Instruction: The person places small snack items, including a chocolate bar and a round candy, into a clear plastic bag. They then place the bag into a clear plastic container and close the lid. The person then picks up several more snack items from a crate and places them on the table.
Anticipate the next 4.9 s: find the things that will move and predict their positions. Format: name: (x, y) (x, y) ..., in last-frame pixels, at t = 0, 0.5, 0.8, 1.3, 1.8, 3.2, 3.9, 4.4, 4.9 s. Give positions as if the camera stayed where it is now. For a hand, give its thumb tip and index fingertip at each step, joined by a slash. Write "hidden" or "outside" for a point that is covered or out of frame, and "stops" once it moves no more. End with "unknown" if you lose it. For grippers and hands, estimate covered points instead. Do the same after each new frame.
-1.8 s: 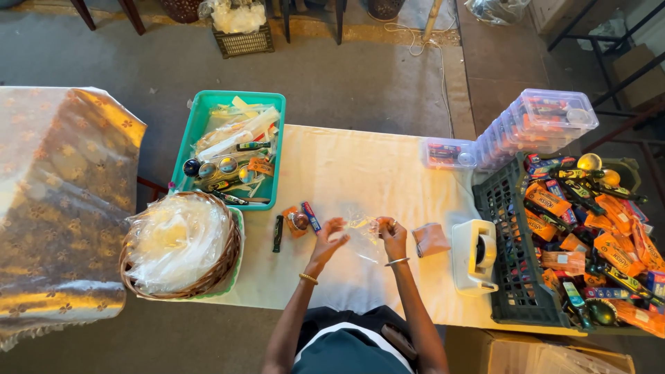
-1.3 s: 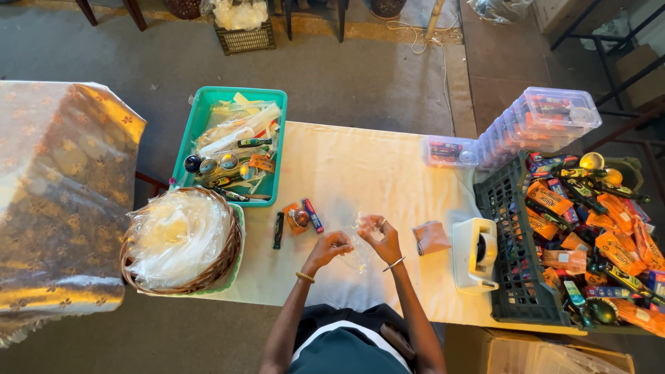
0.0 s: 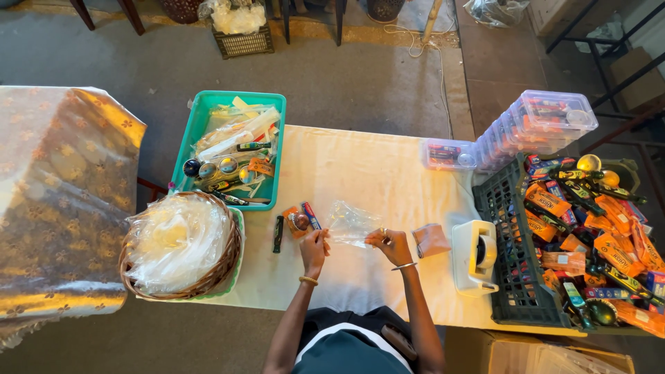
clear plastic bag: (351, 224) (361, 234) (359, 234) (358, 240) (363, 230) (363, 229) (361, 235) (359, 236) (358, 217)
left hand: (326, 228)/(330, 236) (346, 245)/(344, 247) (346, 245)/(345, 246) (350, 257)/(348, 263) (348, 241)/(348, 238) (350, 242)/(345, 248) (348, 215)/(352, 221) (349, 208)/(347, 214) (337, 195)/(348, 205)
right hand: (367, 240)/(368, 238) (393, 224)/(398, 216) (347, 245)/(346, 241) (350, 250)/(349, 229) (366, 234)/(375, 225) (381, 220)/(386, 218) (381, 219)/(371, 222) (380, 211)/(369, 219) (380, 190)/(369, 201)

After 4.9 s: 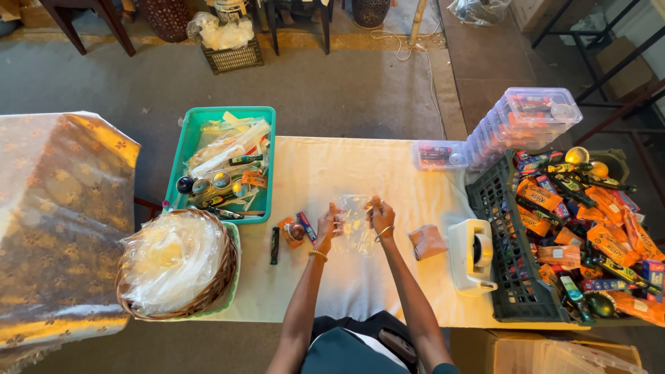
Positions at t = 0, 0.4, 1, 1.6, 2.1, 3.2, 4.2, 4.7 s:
clear plastic bag: (355, 223) (355, 222) (348, 233) (349, 240) (349, 218) (357, 224) (357, 235) (362, 240)
left hand: (333, 203)/(345, 212) (339, 212)/(340, 222) (325, 212)/(329, 231) (329, 214)/(336, 227) (343, 220)/(341, 223) (349, 241)/(348, 245) (350, 252)/(349, 257) (346, 260)/(350, 262)
right hand: (375, 195)/(366, 207) (376, 200)/(371, 213) (361, 215)/(361, 226) (371, 211)/(365, 223) (352, 225)/(353, 225) (382, 223)/(385, 229) (357, 242)/(367, 220) (339, 254)/(338, 234)

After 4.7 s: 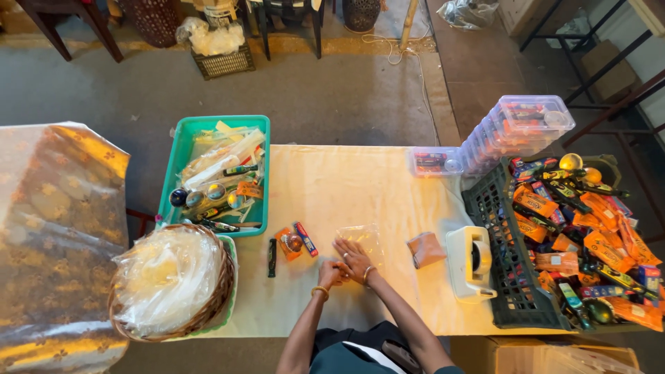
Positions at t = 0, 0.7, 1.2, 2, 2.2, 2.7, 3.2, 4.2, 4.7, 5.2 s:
clear plastic bag: (359, 246) (361, 246) (359, 246) (356, 243) (355, 243) (359, 243) (346, 238) (348, 244) (346, 259) (347, 244)
left hand: (343, 267)/(347, 269) (349, 263)/(347, 270) (347, 266)/(346, 271) (343, 260)/(345, 265) (343, 260)/(344, 265) (345, 261)/(345, 265) (340, 252)/(341, 258) (323, 229)/(320, 227) (325, 228)/(328, 229) (323, 232)/(322, 229)
right hand: (337, 262)/(335, 241) (348, 253)/(353, 242) (334, 256)/(336, 232) (346, 253)/(346, 229) (346, 246)/(355, 220) (341, 268)/(344, 243) (356, 260)/(364, 237) (376, 238)/(377, 236) (370, 240)/(369, 240) (375, 236)/(379, 234)

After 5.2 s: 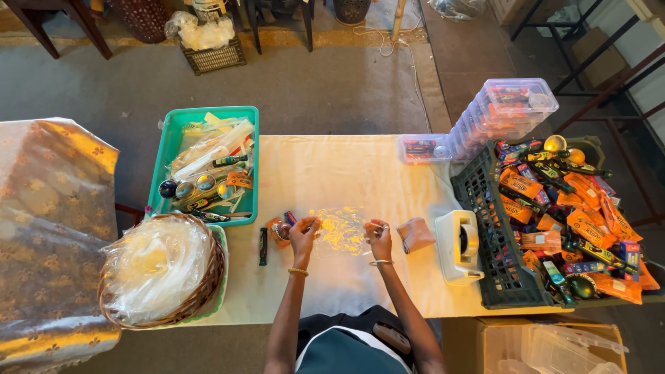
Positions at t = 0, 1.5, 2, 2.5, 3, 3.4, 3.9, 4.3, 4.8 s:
clear plastic bag: (341, 231) (376, 219) (359, 226) (347, 225) (322, 229) (294, 233) (291, 237) (295, 234) (322, 228)
red and blue candy pack: (290, 219) (345, 206) (347, 203) (347, 203) (347, 203) (347, 203) (348, 206) (336, 230) (336, 220)
black wrapped chocolate bar: (263, 246) (339, 228) (338, 235) stops
orange snack packet: (279, 233) (349, 232) stops
round brown foil candy: (284, 231) (355, 225) (362, 224) (362, 224) (362, 224) (357, 222) (361, 224) (364, 226) (367, 226)
left hand: (317, 220)/(316, 217) (345, 232)/(337, 213) (324, 209)/(332, 202) (327, 217)/(338, 210) (306, 223)/(327, 210) (278, 225)/(287, 213) (275, 227)/(288, 218) (273, 228)/(287, 220) (311, 220)/(322, 211)
right hand: (369, 223)/(372, 221) (387, 221)/(392, 222) (380, 226)/(371, 221) (345, 239)/(341, 220) (329, 262)/(323, 237) (351, 218)/(351, 209) (351, 215)/(356, 205) (346, 231)/(352, 220) (349, 228)/(361, 220)

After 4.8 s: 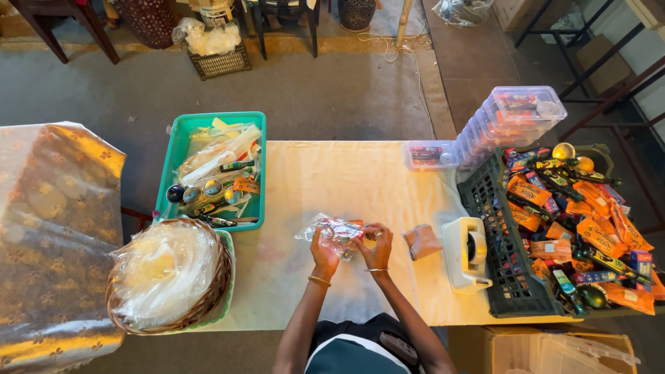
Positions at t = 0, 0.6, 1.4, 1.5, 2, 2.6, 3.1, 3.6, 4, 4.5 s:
clear plastic bag: (326, 235) (341, 239) (345, 246) (345, 247) (326, 232) (322, 225) (327, 231) (329, 233) (343, 234) (347, 238)
red and blue candy pack: (342, 228) (351, 231) (344, 231) (344, 230) (321, 219) (313, 215) (317, 219) (322, 222) (337, 222) (341, 225)
black wrapped chocolate bar: (343, 242) (343, 242) (343, 242) (343, 242) (343, 242) (347, 239) (382, 218) (360, 233) (349, 233) (343, 233)
left hand: (316, 227)/(327, 218) (279, 232)/(321, 220) (332, 240)/(326, 225) (333, 237)/(327, 225) (316, 227)/(314, 224) (307, 224)/(304, 223) (308, 227)/(307, 227) (312, 229)/(311, 228) (326, 229)/(325, 228) (334, 235)/(329, 227)
right hand: (354, 236)/(367, 227) (362, 237)/(366, 226) (353, 239)/(368, 232) (353, 240)/(368, 231) (358, 235)/(372, 225) (343, 253)/(344, 248) (389, 228)/(394, 219) (378, 233)/(380, 223) (368, 239)/(369, 227) (366, 239)/(370, 231)

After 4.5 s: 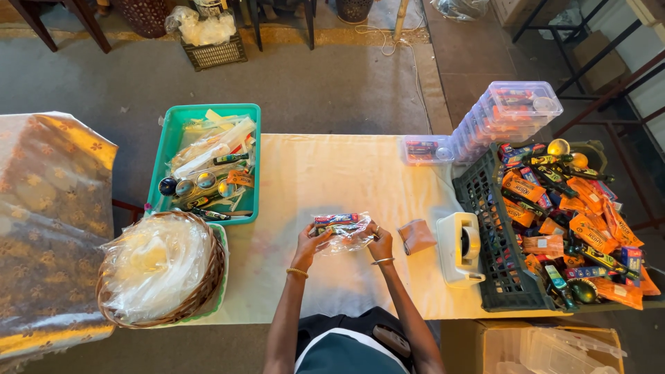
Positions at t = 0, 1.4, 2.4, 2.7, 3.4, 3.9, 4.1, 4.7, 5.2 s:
clear plastic bag: (342, 233) (327, 225) (328, 229) (327, 228) (340, 232) (342, 229) (351, 249) (352, 236) (352, 239)
red and blue candy pack: (336, 219) (319, 215) (319, 218) (322, 216) (334, 220) (337, 217) (366, 238) (367, 237) hidden
black wrapped chocolate bar: (338, 228) (320, 224) (321, 227) (322, 225) (334, 229) (335, 226) (356, 245) (358, 236) (356, 239)
orange snack packet: hidden (369, 228) (372, 217) (362, 230) (339, 243) (335, 238) (340, 252) (345, 241) (343, 242)
left hand: (329, 229)/(324, 222) (317, 229)/(312, 222) (319, 231)/(310, 225) (320, 230)/(313, 224) (328, 233)/(324, 224) (324, 231)/(327, 230) (331, 236)/(335, 239) (313, 226)/(321, 221) (335, 233)/(332, 233)
right hand: (361, 233)/(364, 226) (370, 232)/(378, 226) (383, 220)/(386, 217) (378, 221)/(380, 220) (356, 229)/(351, 233) (373, 225)/(382, 211) (352, 255)/(361, 213) (351, 244)/(352, 233) (356, 236)/(355, 230)

